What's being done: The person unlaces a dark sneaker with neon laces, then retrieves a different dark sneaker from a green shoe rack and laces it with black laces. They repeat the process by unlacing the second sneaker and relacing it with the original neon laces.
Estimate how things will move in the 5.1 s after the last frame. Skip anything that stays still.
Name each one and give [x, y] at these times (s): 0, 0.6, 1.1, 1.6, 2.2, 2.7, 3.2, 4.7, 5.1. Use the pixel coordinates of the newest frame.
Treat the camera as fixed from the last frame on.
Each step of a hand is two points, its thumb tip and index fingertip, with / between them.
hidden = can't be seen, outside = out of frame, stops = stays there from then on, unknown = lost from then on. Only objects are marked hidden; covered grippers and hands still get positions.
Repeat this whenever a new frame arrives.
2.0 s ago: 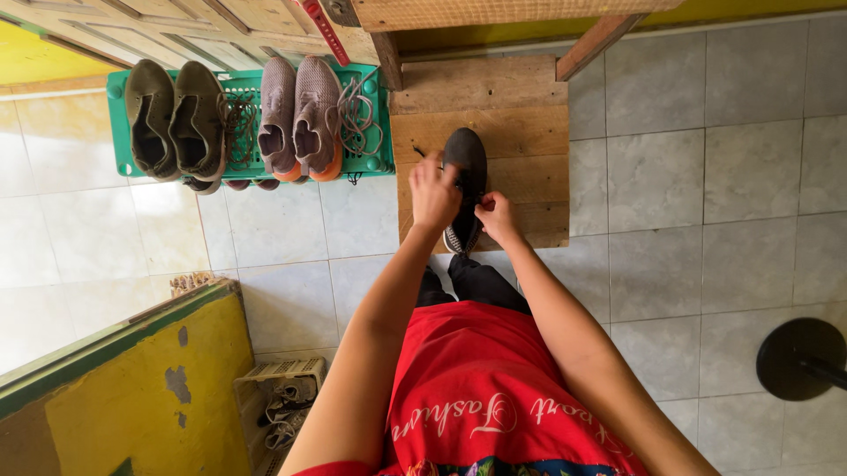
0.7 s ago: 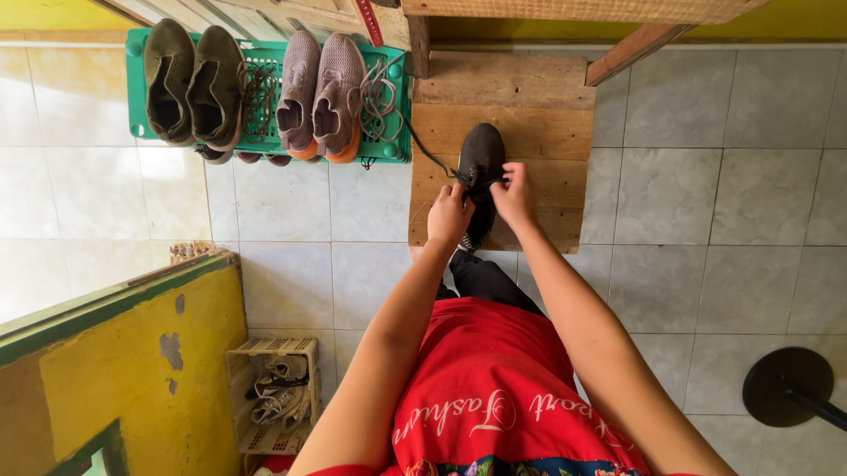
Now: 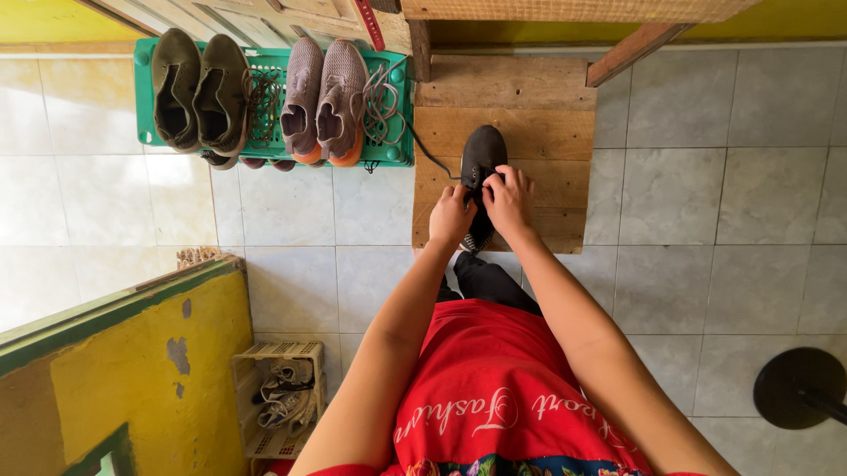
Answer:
black shoelace: [458, 176] [463, 179] [466, 179] [467, 177] [485, 174] [486, 174] [516, 182] stops
left hand: [473, 201]/[465, 195] [473, 199]/[464, 196] [471, 196]/[467, 195] [469, 196]/[464, 195] [469, 194]/[465, 191] [469, 194]/[464, 193] [469, 194]/[463, 194] [475, 179]/[472, 174] [487, 193]/[485, 186]
right hand: [486, 193]/[488, 188] [480, 190]/[483, 184] [482, 188]/[486, 182] [486, 180]/[492, 178] [498, 179]/[504, 180] [483, 184]/[488, 181] [535, 179]/[547, 175] [491, 201]/[500, 196] [491, 201]/[498, 197]

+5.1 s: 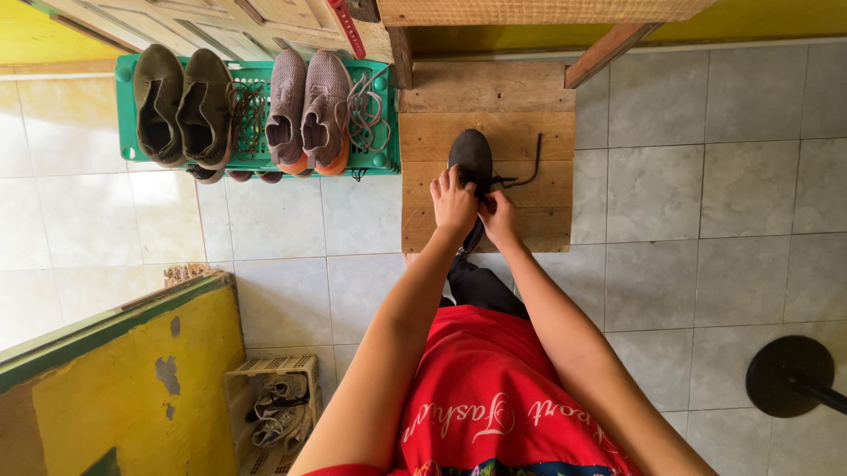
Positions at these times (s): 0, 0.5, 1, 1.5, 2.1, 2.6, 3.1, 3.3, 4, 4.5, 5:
black shoelace: [503, 181] [491, 184] [495, 183] [485, 181] [471, 188] [477, 186] [476, 177] [473, 177] [472, 177] [439, 175] [432, 160]
left hand: [473, 197]/[471, 190] [453, 185]/[448, 179] [470, 193]/[469, 192] [443, 184]/[439, 181] [465, 214]/[458, 204] [460, 197]/[455, 187] [449, 177]/[443, 177] [454, 183]/[449, 175] [455, 180]/[450, 172] [438, 175]/[433, 174] [456, 180]/[453, 176]
right hand: [479, 205]/[485, 201] [479, 204]/[485, 199] [478, 205]/[484, 203] [479, 205]/[486, 202] [467, 185]/[470, 184] [471, 207]/[482, 195] [474, 205]/[478, 200] stops

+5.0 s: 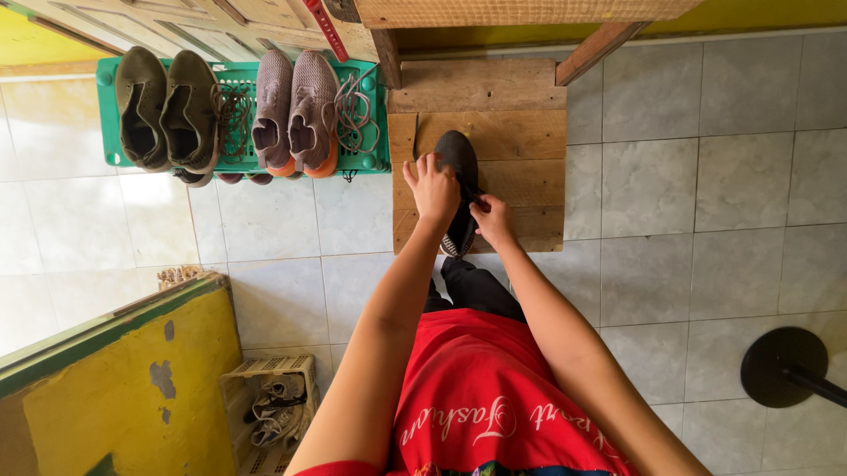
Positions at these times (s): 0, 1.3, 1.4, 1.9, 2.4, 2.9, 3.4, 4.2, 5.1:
black shoelace: [426, 159] [432, 169] [432, 168] [441, 170] [430, 167] [429, 168] [439, 170] [486, 184] [499, 179]
left hand: [451, 178]/[448, 175] [454, 200]/[449, 198] [454, 201]/[449, 199] [454, 199]/[449, 194] [454, 199]/[449, 195] [454, 201]/[449, 196] [452, 201]/[447, 198] [452, 201]/[446, 198] [442, 203]/[432, 186]
right hand: [471, 204]/[473, 203] [475, 174]/[479, 172] [474, 174]/[479, 168] [489, 168]/[495, 165] [462, 187]/[464, 181] [461, 184]/[465, 181] [479, 176]/[483, 165] [530, 179]/[539, 177] [504, 181]/[511, 181]

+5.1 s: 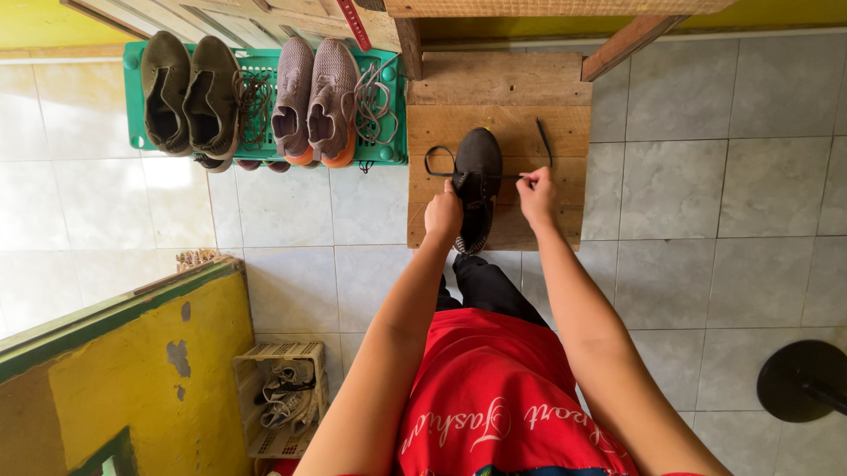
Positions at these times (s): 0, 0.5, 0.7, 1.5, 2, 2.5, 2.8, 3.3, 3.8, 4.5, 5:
black shoelace: [516, 176] [507, 175] [508, 180] [517, 173] [523, 174] [526, 176] [523, 176] [532, 183] [539, 180] [522, 200] [518, 173]
left hand: [456, 199]/[447, 181] [458, 199]/[450, 180] [457, 200]/[450, 181] [457, 199]/[448, 182] [458, 199]/[448, 181] [460, 200]/[447, 181] [454, 200]/[446, 181] [453, 200]/[446, 182] [455, 200]/[447, 182] [470, 223]/[451, 225] [468, 223]/[455, 229]
right hand: [521, 178]/[528, 178] [496, 184]/[500, 183] [505, 180]/[513, 180] [491, 181]/[495, 180] [509, 181]/[518, 166] [494, 184]/[498, 183] [500, 184]/[507, 185] [532, 184]/[541, 176] [501, 186]/[505, 185] [531, 205]/[529, 196] [522, 171]/[531, 167]

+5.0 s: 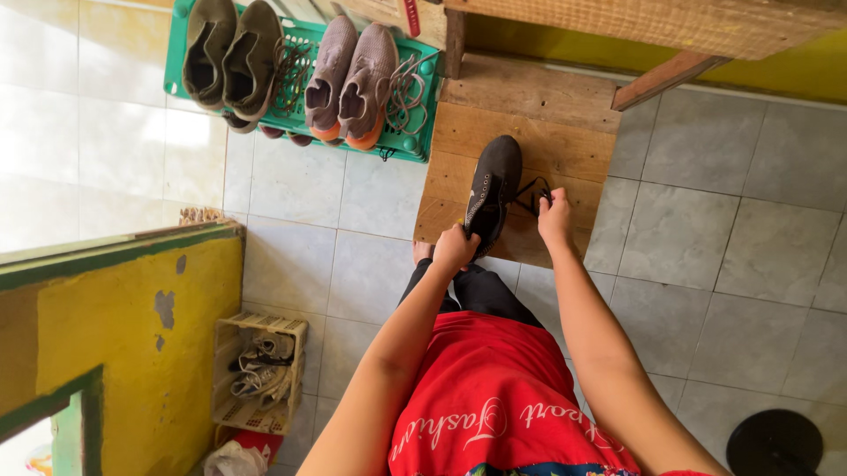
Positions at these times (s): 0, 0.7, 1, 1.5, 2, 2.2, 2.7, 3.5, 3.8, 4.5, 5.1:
dark sneaker with striped heel: [492, 196] [462, 203] [398, 211] [280, 196] [266, 147] [269, 125] [270, 110] [270, 119] stops
black shoelace: [535, 197] [498, 192] [448, 195] [314, 201] [299, 165] [301, 152] [306, 126] [323, 124] stops
dark sneaker with striped heel: [240, 123] [240, 123] [240, 123] [240, 123] [240, 123] [240, 123] [240, 123] [240, 123] [248, 107] [239, 114] [238, 151]
left hand: [475, 233]/[461, 237] [446, 243]/[442, 247] [381, 247]/[388, 241] [269, 219]/[275, 227] [254, 164]/[260, 174] [256, 143]/[263, 148] [268, 106]/[263, 104] [275, 130]/[276, 131] [259, 114]/[252, 122] [232, 131]/[231, 136] [241, 182]/[229, 182]
right hand: [539, 196]/[548, 194] [493, 193]/[504, 189] [445, 192]/[447, 186] [310, 206]/[314, 201] [295, 165]/[298, 163] [296, 152]/[297, 150] [305, 118]/[308, 115] [324, 124]/[331, 118] [319, 131]/[326, 120] [274, 128]/[277, 118] [258, 180]/[274, 167]

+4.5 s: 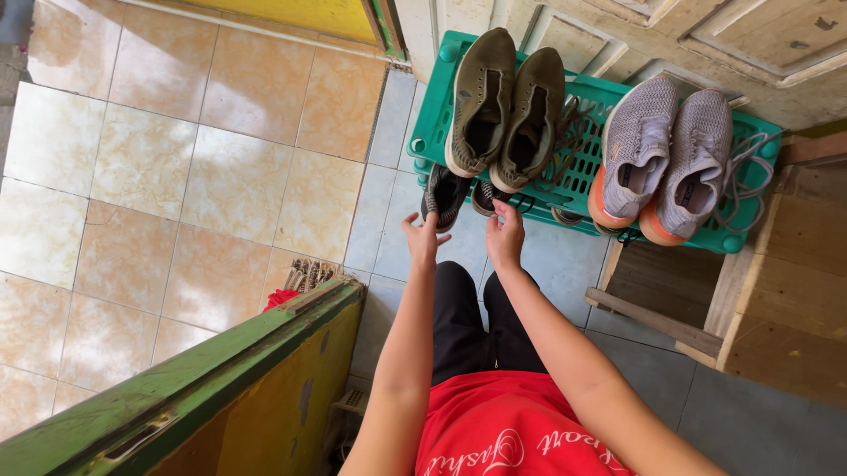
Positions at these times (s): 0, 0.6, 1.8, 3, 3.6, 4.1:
dark sneaker with striped heel: [446, 194] [480, 263] outside outside outside outside
black shoelace: hidden [475, 248] [798, 331] [842, 332] stops
left hand: [433, 214]/[416, 213] [478, 296]/[442, 286] [769, 349]/[744, 334] [780, 358]/[768, 338] [788, 352]/[776, 341] [781, 352]/[768, 341]
right hand: [493, 216]/[495, 203] [488, 289]/[504, 271] [801, 378]/[818, 370] [819, 367]/outside [817, 360]/[830, 354] [818, 366]/[833, 357]

